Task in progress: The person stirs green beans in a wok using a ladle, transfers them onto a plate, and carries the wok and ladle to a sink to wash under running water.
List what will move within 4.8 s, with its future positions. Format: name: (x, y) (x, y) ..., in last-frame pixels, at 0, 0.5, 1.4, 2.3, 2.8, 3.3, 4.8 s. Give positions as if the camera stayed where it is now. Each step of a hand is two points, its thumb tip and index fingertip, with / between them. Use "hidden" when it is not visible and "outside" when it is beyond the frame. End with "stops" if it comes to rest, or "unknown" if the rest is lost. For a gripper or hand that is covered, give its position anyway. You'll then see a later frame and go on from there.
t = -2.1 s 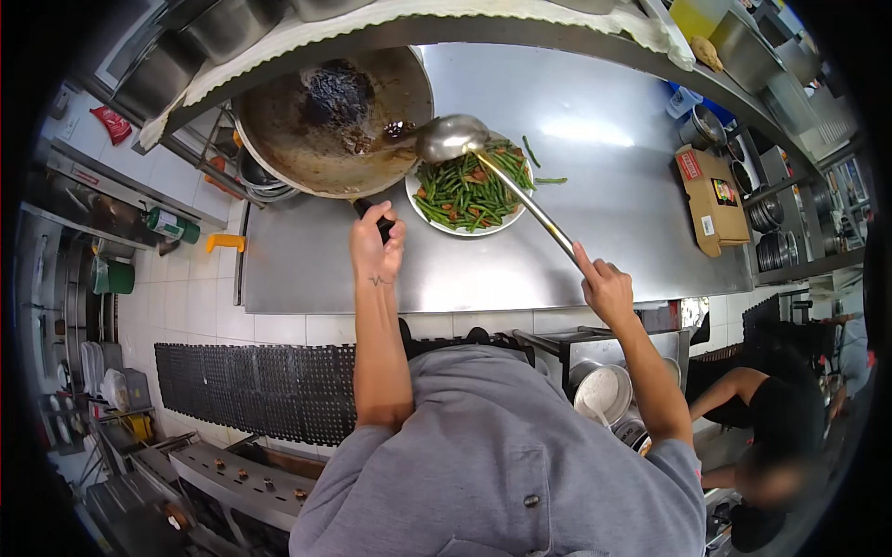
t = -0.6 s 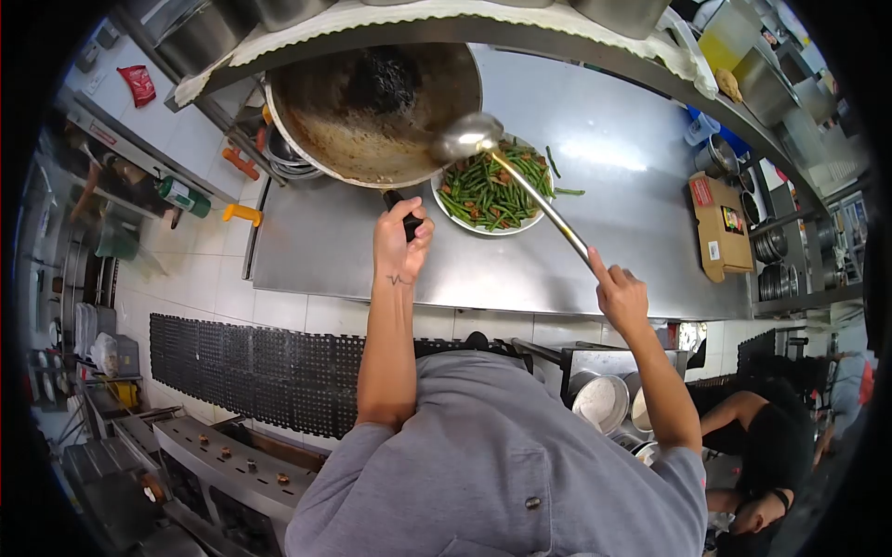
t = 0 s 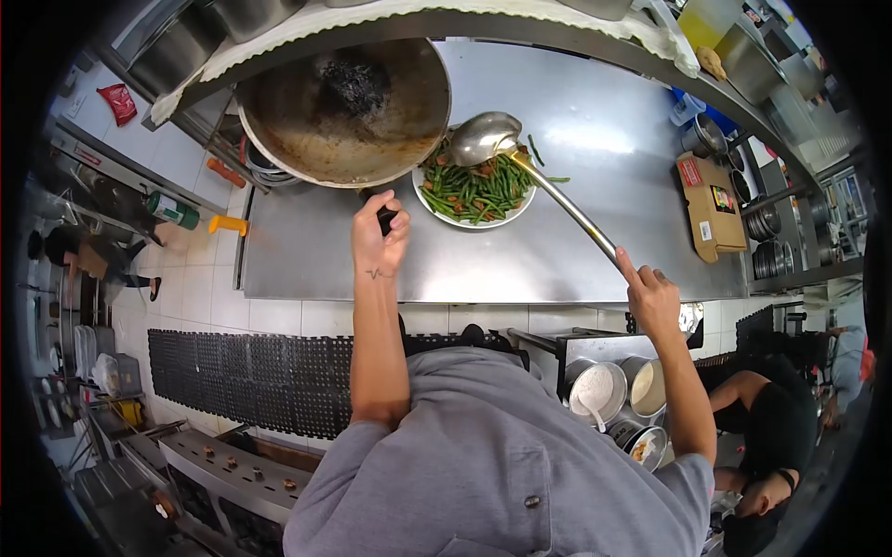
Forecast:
large stained wok with black handle: (344, 109) (334, 186) (214, 406) (119, 385) (88, 388) (87, 433) (107, 450)
steel ladle with wooden handle: (549, 189) (432, 249) (238, 365) (117, 385) (93, 382) (86, 425) (113, 450)
left hand: (389, 191)/(386, 205) (336, 328)/(346, 327) (233, 442)/(234, 446) (117, 394)/(117, 395) (88, 391)/(88, 391) (87, 426)/(87, 426) (97, 456)/(100, 458)
right hand: (639, 285)/(620, 250) (514, 346)/(488, 297) (233, 395)/(224, 385) (102, 377)/(106, 382) (84, 378)/(88, 379) (79, 414)/(82, 417) (110, 465)/(111, 465)

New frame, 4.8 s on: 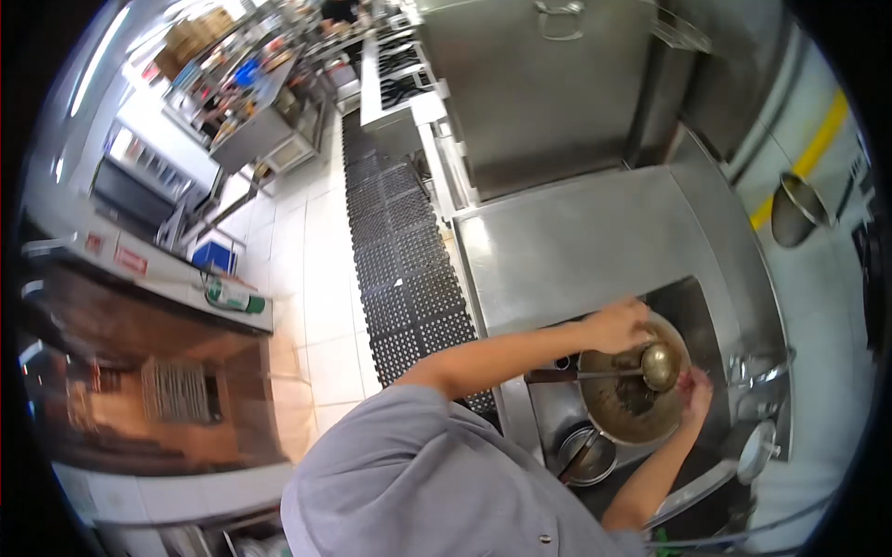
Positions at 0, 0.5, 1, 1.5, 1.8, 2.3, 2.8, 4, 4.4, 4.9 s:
left hand: (645, 339)/(642, 322) (687, 335)/(681, 326) (689, 307)/(681, 304) (718, 356)/(721, 371) (706, 349)/(715, 359) (684, 353)/(677, 356) (353, 336)/(358, 352) (327, 247)/(330, 250) (270, 289)/(272, 296) (287, 255)/(289, 261)
right hand: (694, 371)/(689, 369) (702, 374)/(706, 374) (714, 367)/(717, 367) (717, 359)/(715, 355) (726, 372)/(722, 371) (683, 398)/(680, 398) (740, 388)/(738, 390) (470, 282)/(471, 266) (356, 175)/(359, 169) (318, 137)/(317, 137)

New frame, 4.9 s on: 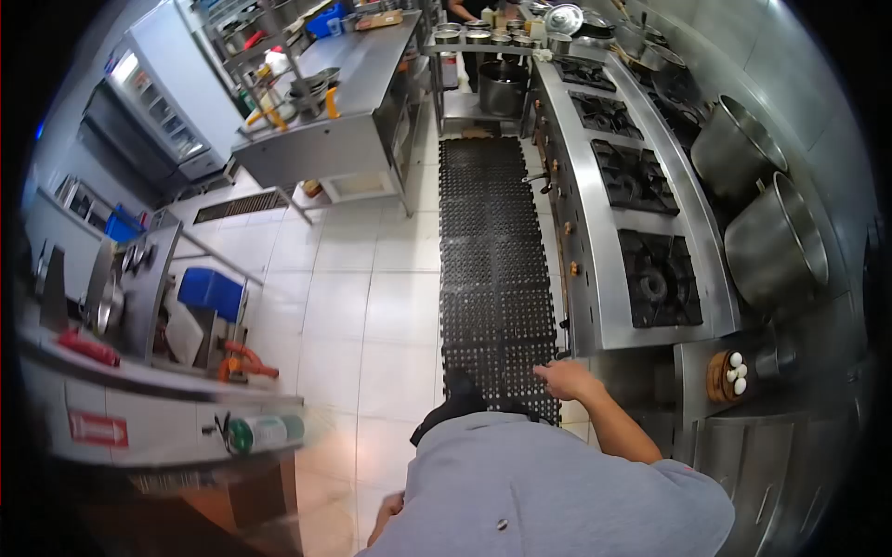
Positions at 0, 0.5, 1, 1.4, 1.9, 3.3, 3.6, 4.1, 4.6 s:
steel mixing bowl: (318, 81) (318, 81) (318, 81) (318, 81) (318, 81) (317, 85) (345, 106) (301, 73) (301, 78)
left hand: (403, 488)/(406, 495) (322, 282)/(320, 276) (311, 296)/(309, 295) (261, 262)/(259, 263) (220, 216)/(218, 215) (218, 147)/(218, 148) (224, 145)/(227, 145) (271, 102)/(274, 101) (267, 117)/(271, 117)
right hand: (550, 387)/(538, 369) (506, 253)/(500, 250) (435, 146)/(434, 144) (350, 192)/(352, 193) (277, 177)/(279, 178) (284, 71)/(287, 67) (303, 90)/(303, 97) (284, 61)/(291, 54) (262, 74)/(271, 69)

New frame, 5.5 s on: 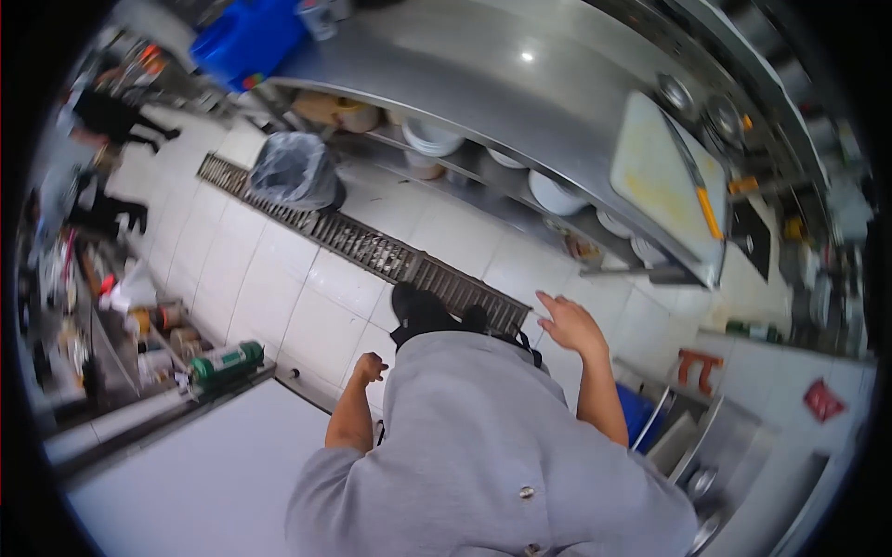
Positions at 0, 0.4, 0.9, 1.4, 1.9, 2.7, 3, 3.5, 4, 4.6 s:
left hand: (387, 373)/(382, 366) (341, 323)/(338, 317) (317, 343)/(315, 337) (318, 327)/(316, 317) (299, 341)/(301, 336) (335, 337)/(332, 343) (356, 318)/(354, 327) (365, 351)/(351, 356) (367, 314)/(357, 314) (362, 312)/(356, 310)
right hand: (543, 322)/(541, 295) (457, 318)/(454, 296) (421, 332)/(423, 311) (407, 319)/(409, 300) (397, 302)/(401, 280) (456, 287)/(457, 265) (489, 290)/(489, 271) (501, 312)/(501, 307) (514, 311)/(518, 308) (497, 369)/(499, 371)

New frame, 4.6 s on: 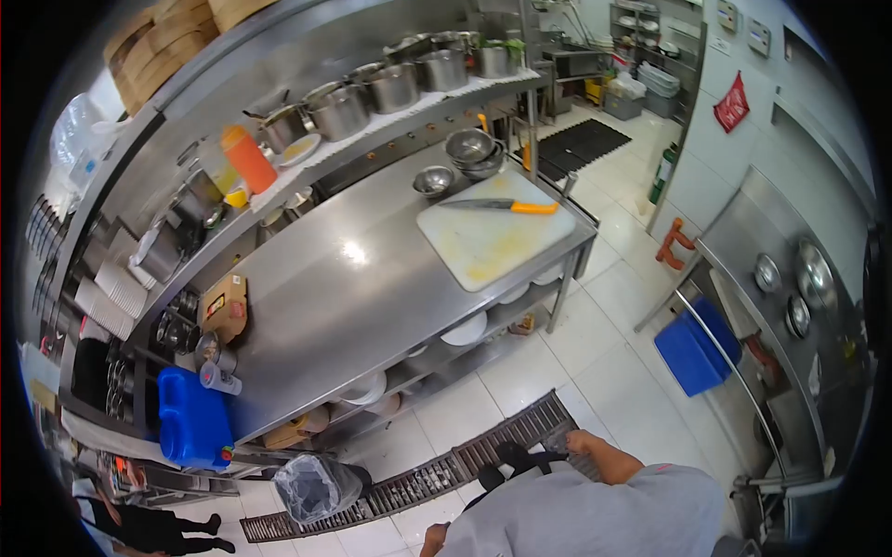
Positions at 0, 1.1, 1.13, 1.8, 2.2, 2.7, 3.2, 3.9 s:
left hand: (452, 521)/(448, 525) (592, 335)/(581, 342) (599, 323)/(587, 330) (624, 169)/(617, 171) (569, 196)/(568, 203) (551, 165)/(551, 174) (514, 134)/(515, 140) (500, 132)/(500, 137)
right hand: (567, 450)/(571, 449) (663, 307)/(661, 303) (662, 295)/(659, 291) (667, 197)/(665, 199) (641, 148)/(639, 149) (593, 118)/(591, 119) (555, 105)/(553, 106) (506, 89)/(503, 91)

